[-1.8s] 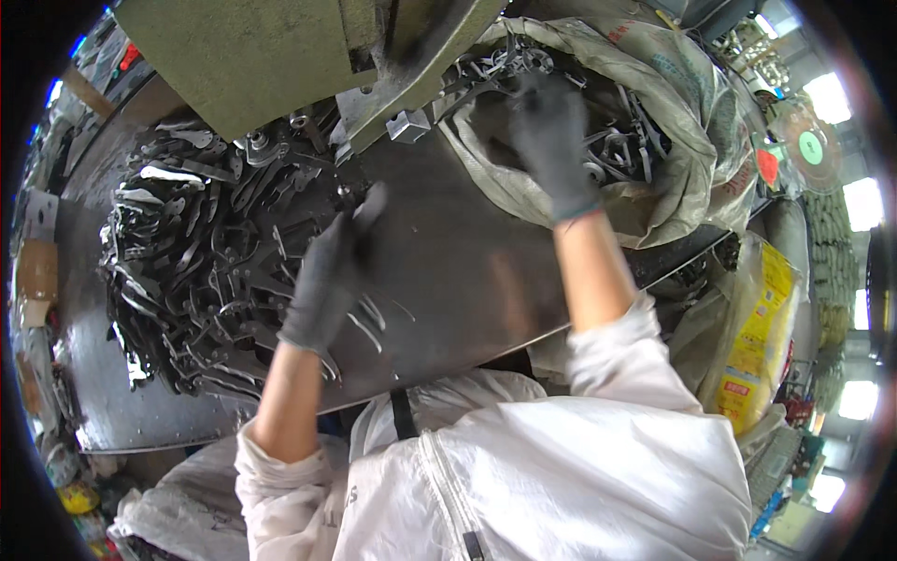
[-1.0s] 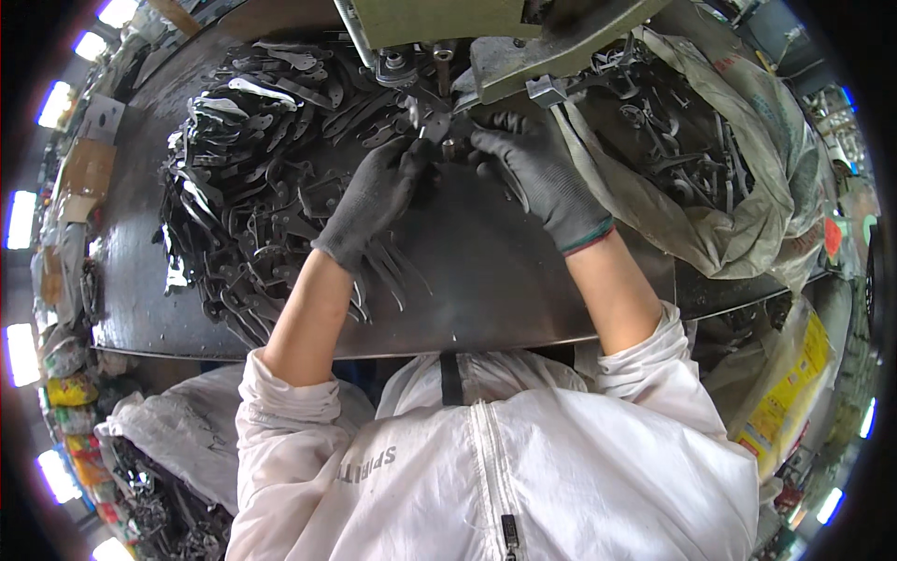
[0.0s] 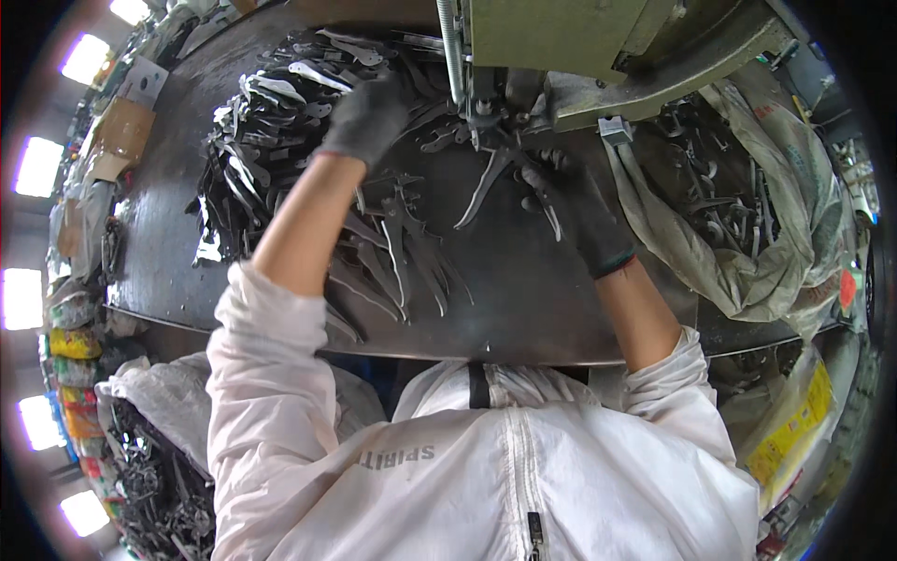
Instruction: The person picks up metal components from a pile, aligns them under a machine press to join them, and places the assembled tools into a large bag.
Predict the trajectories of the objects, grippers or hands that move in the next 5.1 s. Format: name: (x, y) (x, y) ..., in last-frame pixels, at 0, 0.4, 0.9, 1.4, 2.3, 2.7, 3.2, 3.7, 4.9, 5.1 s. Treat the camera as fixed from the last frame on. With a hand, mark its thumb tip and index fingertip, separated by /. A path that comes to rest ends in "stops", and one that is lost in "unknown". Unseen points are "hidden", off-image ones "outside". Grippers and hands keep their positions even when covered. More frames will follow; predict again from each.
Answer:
curved metal plier handle: (488, 180) (482, 179) (486, 197) (430, 275) stops
metal plier body with jaw: (516, 151) (516, 150) (519, 167) (445, 263) stops
curved metal plier handle: hidden (362, 107) (422, 164) (496, 185) (479, 162) (487, 159) (489, 162) (488, 163) (502, 206) (493, 205)
metal plier body with jaw: hidden hidden hidden (639, 113) (645, 135) (635, 144) (522, 149) (519, 147) (522, 167) (520, 169)
curved metal plier handle: hidden hidden hidden hidden hidden hidden hidden hidden (189, 146) (337, 135)
left hand: (412, 106)/(411, 90) (355, 90)/(352, 81) (405, 194)/(417, 162) (494, 187)/(487, 190) (477, 162)/(480, 170) (484, 159)/(482, 161) (491, 156)/(493, 158) (488, 158)/(491, 164) (212, 148)/(213, 129) (348, 156)/(347, 125)
right hand: (526, 169)/(523, 166) (524, 161)/(522, 156) (528, 181)/(523, 177) (631, 107)/(640, 106) (624, 148)/(625, 125) (607, 136)/(604, 136) (535, 166)/(531, 149) (530, 161)/(524, 149) (529, 182)/(523, 178) (526, 186)/(520, 178)

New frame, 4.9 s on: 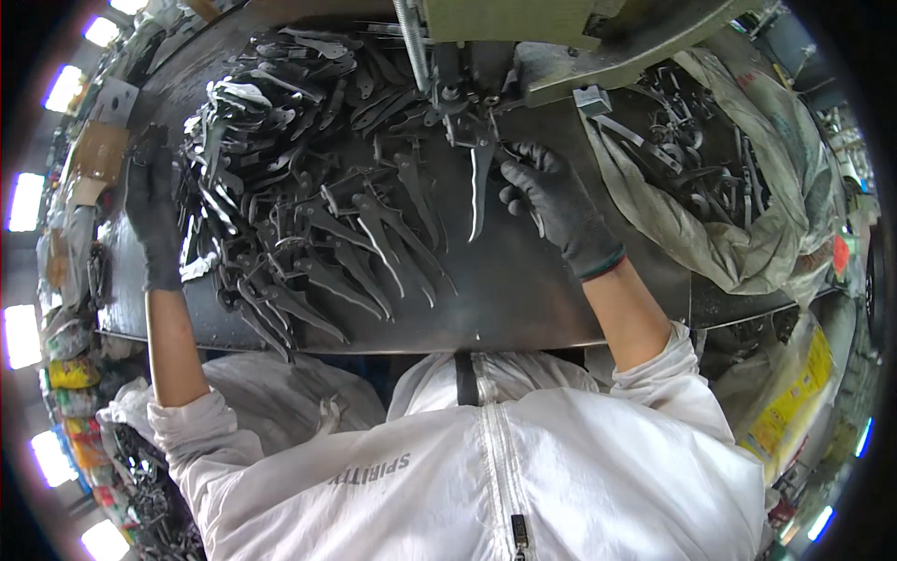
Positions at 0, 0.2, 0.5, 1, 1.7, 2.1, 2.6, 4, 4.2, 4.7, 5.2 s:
curved metal plier handle: (479, 189) (471, 189) (459, 241) (459, 241) (459, 241) (459, 241) (459, 241) hidden hidden hidden hidden
metal plier body with jaw: (499, 147) (497, 150) (470, 229) (470, 229) (470, 229) (470, 229) (470, 229) hidden hidden hidden hidden
curved metal plier handle: (161, 161) (301, 133) (503, 169) (456, 143) (463, 165) (456, 172) (461, 179) (407, 246) stops
metal plier body with jaw: hidden hidden hidden (531, 124) (491, 133) (491, 136) (490, 144) hidden hidden hidden hidden
curved metal plier handle: hidden hidden hidden hidden (278, 121) (254, 112) (371, 138) (457, 146) (466, 142) (463, 132) (460, 145)
metal plier body with jaw: hidden hidden hidden hidden hidden hidden hidden (525, 121) (503, 127) (494, 120) (494, 129)
left hand: (182, 160)/(182, 141) (312, 152)/(309, 120) (491, 182)/(489, 170) (457, 150)/(458, 153) (289, 141)/(287, 139) (258, 142)/(260, 130) (374, 150)/(379, 162) (455, 149)/(462, 162) (463, 139)/(468, 150) (463, 134)/(458, 149) (456, 144)/(455, 140)
right hand: (507, 162)/(501, 159) (504, 167)/(497, 159) (591, 140)/(594, 122) (545, 131)/(540, 117) (505, 150)/(499, 143) (496, 146)/(494, 144) (503, 161)/(500, 158) (544, 133)/(533, 128) (519, 142)/(507, 134) (506, 147)/(497, 136) (505, 139)/(500, 128)

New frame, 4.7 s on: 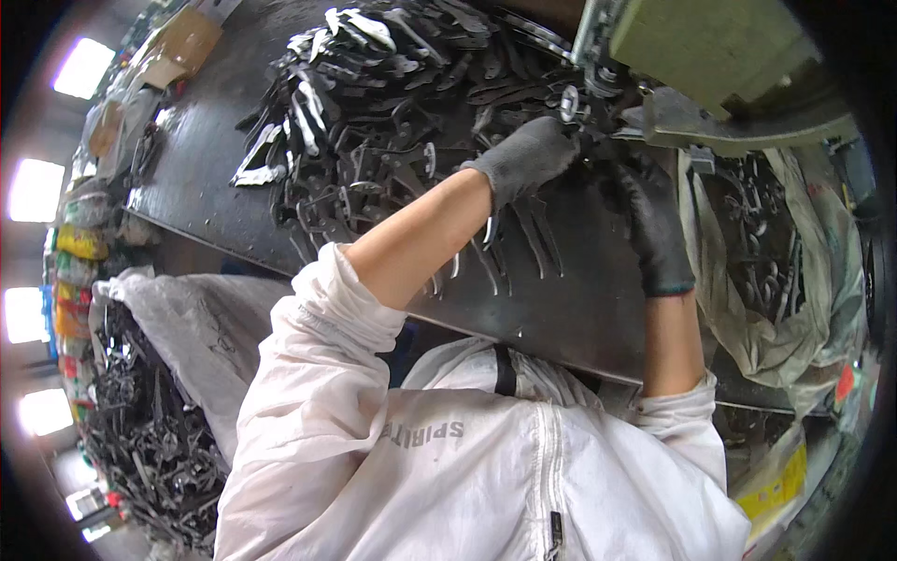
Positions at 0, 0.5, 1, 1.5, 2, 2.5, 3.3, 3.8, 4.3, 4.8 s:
curved metal plier handle: (577, 143) (569, 153) (570, 159) (570, 167) (571, 174) (568, 191) hidden hidden hidden hidden
metal plier body with jaw: (611, 143) (606, 151) (605, 155) (600, 163) (609, 156) (607, 169) hidden hidden hidden hidden
curved metal plier handle: hidden hidden hidden hidden (268, 155) (288, 119) (537, 154) (572, 160) stops
metal plier body with round pad: hidden hidden hidden hidden hidden hidden (720, 173) (636, 150) (623, 154) (620, 154)
left hand: (580, 145)/(566, 156) (568, 151)/(566, 147) (571, 156)/(568, 164) (561, 154)/(553, 146) (273, 170)/(271, 153) (309, 137)/(300, 114) (553, 158)/(538, 163) (583, 159)/(576, 156) (583, 155)/(575, 161) (579, 151)/(583, 163)
right hand: (615, 171)/(608, 159) (615, 164)/(610, 152) (615, 174)/(609, 157) (605, 180)/(602, 170) (613, 174)/(609, 165) (615, 186)/(607, 181) (702, 176)/(696, 174) (643, 166)/(633, 157) (623, 166)/(619, 151) (622, 169)/(619, 156)

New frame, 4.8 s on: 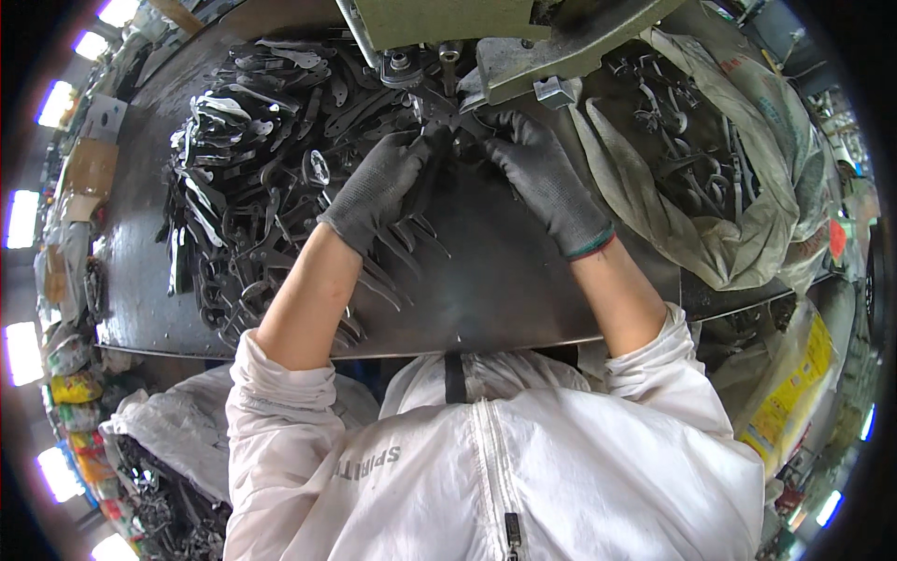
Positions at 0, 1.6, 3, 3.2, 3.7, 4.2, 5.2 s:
curved metal plier handle: (436, 149) (332, 205) stops
metal plier body with round pad: (468, 126) hidden (328, 160) stops
curved metal plier handle: hidden (434, 169) (431, 172) (437, 172) (462, 188) (407, 229) (407, 229)
metal plier body with round pad: hidden hidden (457, 133) (460, 135) (475, 150) (398, 181) (398, 181)
left hand: (433, 142)/(446, 150) (449, 159)/(445, 175) (292, 130)/(292, 126) (192, 194)/(187, 196) (205, 200)/(207, 200) (201, 213)/(188, 220) (193, 187)/(210, 195)
right hand: (480, 140)/(474, 127) (544, 150)/(529, 132) (476, 151)/(472, 145) (467, 151)/(464, 140) (483, 166)/(475, 159) (539, 157)/(534, 130) (714, 145)/(713, 113)

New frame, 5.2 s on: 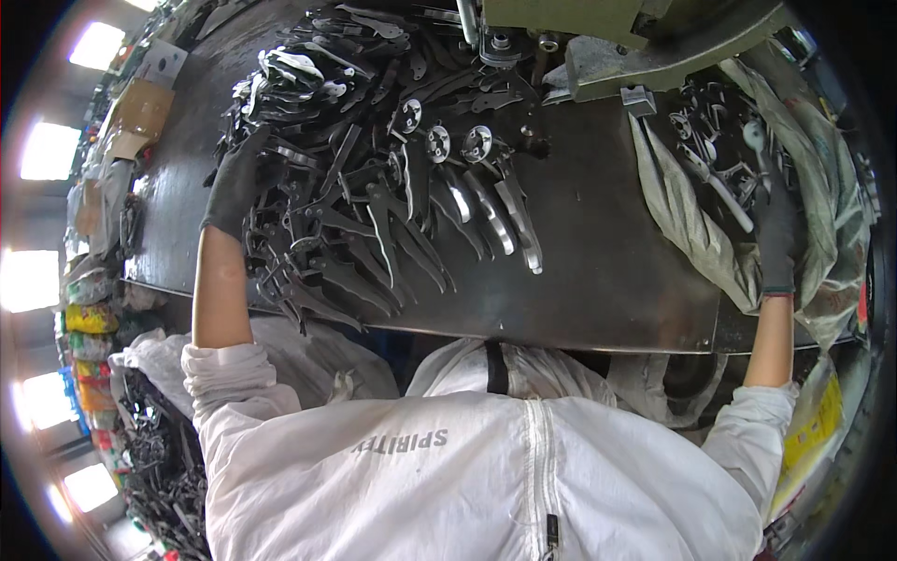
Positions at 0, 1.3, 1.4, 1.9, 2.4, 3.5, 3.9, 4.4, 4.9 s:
curved metal plier handle: (255, 146) (298, 184) (299, 177) (297, 164) (298, 127) (501, 145) (505, 161) (527, 182) hidden
metal plier body with round pad: (757, 147) (538, 200) (555, 203) (528, 187) (577, 173) (537, 134) (545, 134) (548, 143) hidden
curved metal plier handle: hidden hidden hidden hidden hidden hidden (353, 128) (356, 102) (583, 155)
left hand: (261, 130)/(276, 141) (314, 191)/(330, 155) (316, 192)/(331, 154) (313, 185)/(324, 148) (317, 141)/(324, 123) (504, 142)/(499, 138) (361, 142)/(344, 136) (355, 110)/(348, 97) (577, 175)/(570, 153)
right hand: (772, 188)/(775, 156) (562, 233)/(558, 202) (575, 236)/(573, 203) (551, 234)/(547, 192) (588, 213)/(590, 174) (549, 145)/(545, 135) (551, 148)/(552, 138) (558, 159)/(551, 153) (573, 161)/(570, 149)

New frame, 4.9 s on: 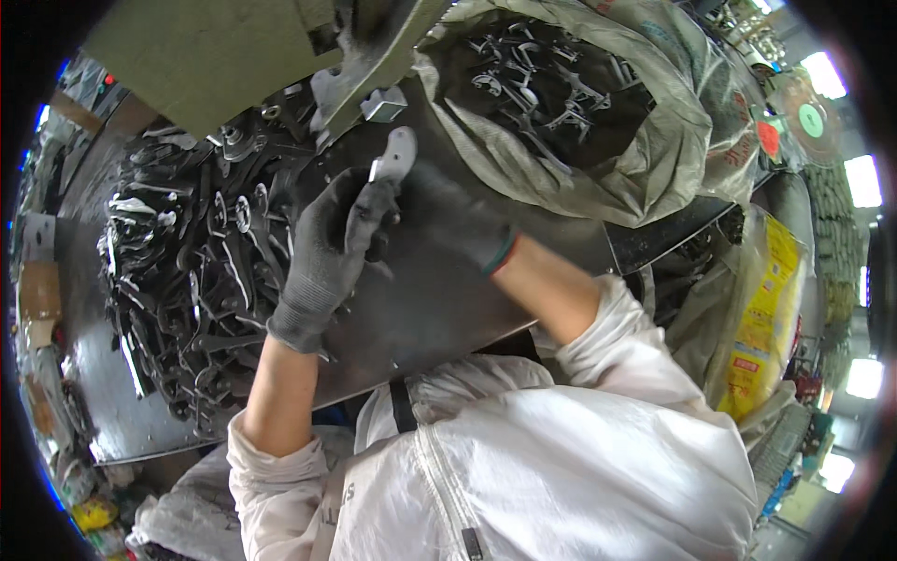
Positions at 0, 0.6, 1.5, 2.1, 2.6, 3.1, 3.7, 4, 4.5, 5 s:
curved metal plier handle: (388, 171) (310, 194) (342, 203) (368, 218) (364, 293) hidden hidden hidden hidden hidden
metal plier body with round pad: hidden (398, 136) (356, 158) (368, 175) (348, 253) hidden hidden hidden hidden hidden
curved metal plier handle: hidden hidden hidden hidden (151, 281) (386, 251) (312, 190) (313, 185) (325, 183) (328, 200)
metal plier body with round pad: hidden hidden hidden hidden hidden (551, 83) (357, 152) (341, 157) (340, 161) (341, 178)
left hand: (371, 203)/(364, 182) (296, 204)/(315, 209) (149, 270)/(150, 262) (144, 305)/(144, 283) (147, 277)/(132, 248) (405, 258)/(402, 246) (308, 199)/(306, 189) (313, 187)/(319, 187) (319, 193)/(323, 200) (332, 209)/(330, 212)
right hand: (377, 184)/(370, 174) (413, 135)/(408, 128) (359, 176)/(361, 169) (360, 187)/(356, 188) (498, 102)/(491, 84) (590, 57)/(592, 42) (367, 152)/(360, 153) (351, 176)/(346, 157) (356, 179)/(346, 164) (341, 188)/(334, 185)

